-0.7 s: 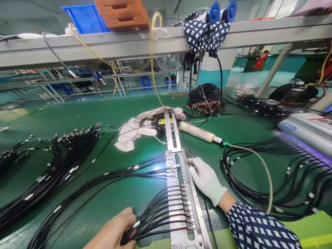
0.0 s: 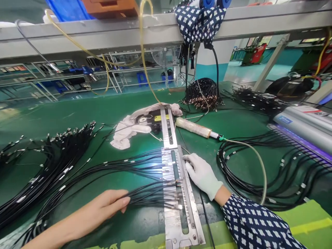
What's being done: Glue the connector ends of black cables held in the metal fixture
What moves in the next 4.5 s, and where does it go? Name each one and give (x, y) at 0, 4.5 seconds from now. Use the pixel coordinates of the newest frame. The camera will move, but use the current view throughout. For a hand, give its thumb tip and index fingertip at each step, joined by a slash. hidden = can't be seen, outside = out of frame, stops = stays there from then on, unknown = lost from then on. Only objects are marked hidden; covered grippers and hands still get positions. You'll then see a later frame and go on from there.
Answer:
left hand: (134, 201)/(124, 217) (110, 144)/(108, 139)

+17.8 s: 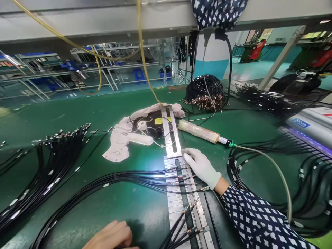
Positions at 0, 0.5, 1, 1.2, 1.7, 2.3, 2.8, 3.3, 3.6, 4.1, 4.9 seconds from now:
bundle of black cables with metal connectors: hidden hidden (90, 190) (90, 192) (83, 204) (96, 196) (104, 192) (96, 196) (98, 195) (104, 192) (97, 198)
right hand: (185, 154)/(181, 154) (184, 156)/(181, 156) (186, 156)/(181, 158) (186, 163)/(180, 162) (197, 171)/(192, 165) (196, 171)/(191, 167) (196, 172)/(190, 168) (195, 173)/(191, 171) (196, 173)/(190, 170) (192, 184)/(179, 174) (194, 176)/(184, 166)

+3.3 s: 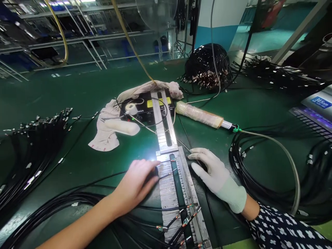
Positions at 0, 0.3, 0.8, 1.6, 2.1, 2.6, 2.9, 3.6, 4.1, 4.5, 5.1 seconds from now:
bundle of black cables with metal connectors: (74, 199) (76, 198) (84, 193) (75, 201) (80, 197) (78, 198) (73, 202) (85, 196) (82, 198) (74, 209) (82, 198)
left hand: (155, 177)/(163, 168) (152, 174)/(161, 171) (153, 169)/(164, 167) (146, 182)/(153, 181) (141, 176)/(159, 171) (145, 184)/(160, 171) (142, 216)/(147, 212) (158, 178)/(166, 174) (154, 184)/(166, 174) (155, 228)/(154, 235) (151, 188)/(161, 183)
right hand: (195, 163)/(189, 160) (195, 162)/(189, 160) (191, 174)/(176, 164) (193, 167)/(182, 155) (192, 166)/(182, 158) (192, 169)/(179, 164) (191, 169)/(180, 165) (191, 168)/(179, 164) (192, 168)/(180, 165) (195, 175)/(182, 168) (195, 174)/(182, 168)

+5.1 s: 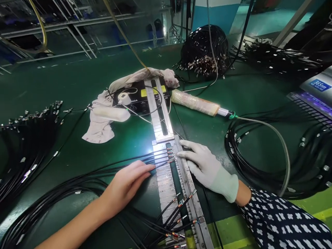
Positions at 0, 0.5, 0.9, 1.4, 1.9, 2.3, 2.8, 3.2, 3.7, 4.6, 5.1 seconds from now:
bundle of black cables with metal connectors: (76, 186) (80, 182) (82, 182) (70, 195) (76, 186) (82, 182) (84, 180) (77, 187) (80, 184) (90, 177) (91, 176)
left hand: (147, 175)/(157, 170) (144, 170)/(160, 166) (146, 174)/(160, 166) (152, 220)/(155, 222) (146, 180)/(159, 174) (146, 178)/(158, 171) (142, 181)/(157, 172) (146, 179)/(158, 170) (146, 167)/(153, 164) (143, 165)/(160, 161) (145, 167)/(159, 161)
right hand: (190, 160)/(177, 155) (190, 161)/(177, 155) (190, 160)/(178, 155) (192, 169)/(181, 158) (194, 167)/(182, 154) stops

